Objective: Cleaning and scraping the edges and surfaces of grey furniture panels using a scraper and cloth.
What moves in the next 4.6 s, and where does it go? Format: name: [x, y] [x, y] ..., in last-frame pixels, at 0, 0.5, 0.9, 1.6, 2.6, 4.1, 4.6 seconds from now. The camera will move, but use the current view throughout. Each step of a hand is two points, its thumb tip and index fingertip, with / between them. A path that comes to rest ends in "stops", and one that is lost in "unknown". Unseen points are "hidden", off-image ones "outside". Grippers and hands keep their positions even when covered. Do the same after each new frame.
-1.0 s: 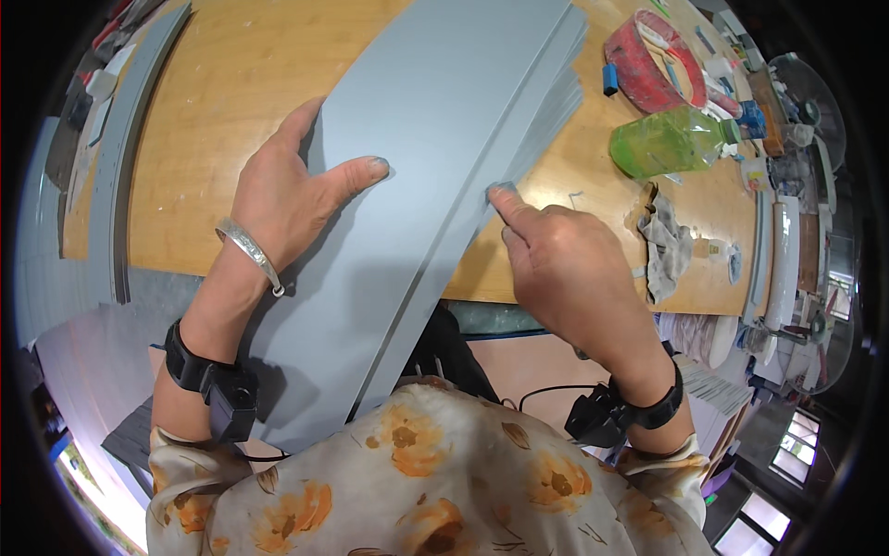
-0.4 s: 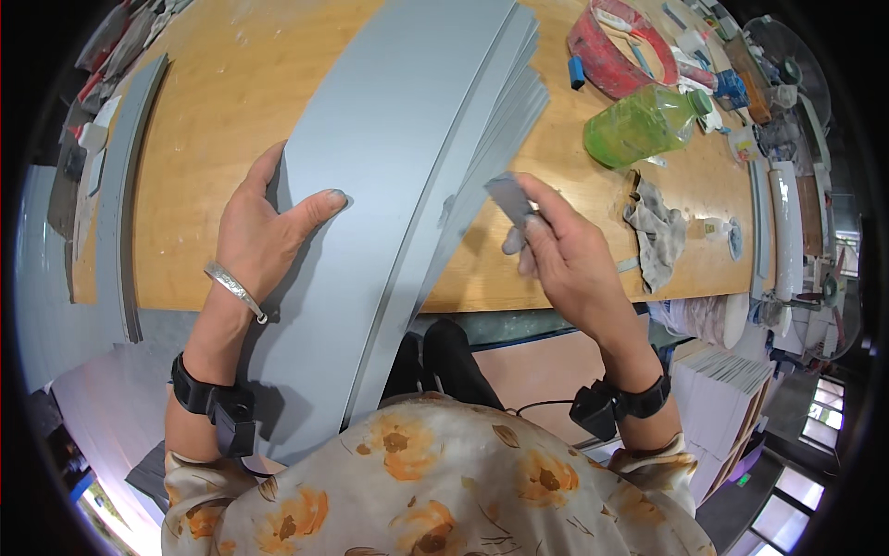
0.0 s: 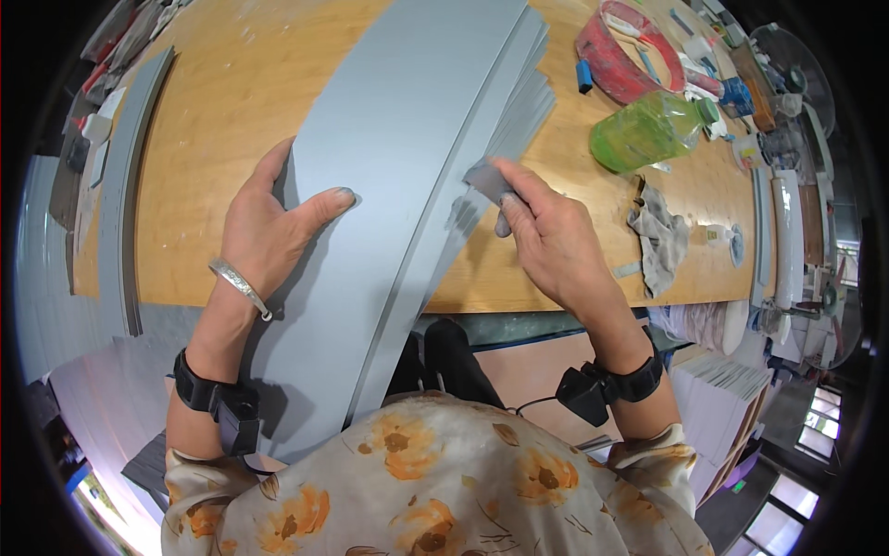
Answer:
small grey scraper: [488, 181] [479, 174] [493, 236] [463, 225] [503, 202] [476, 204] [472, 197]
right hand: [505, 207]/[495, 170] [508, 203]/[490, 160] [511, 255]/[489, 212] [469, 261]/[468, 210] [513, 227]/[498, 189] [520, 253]/[485, 201] [517, 246]/[476, 199]

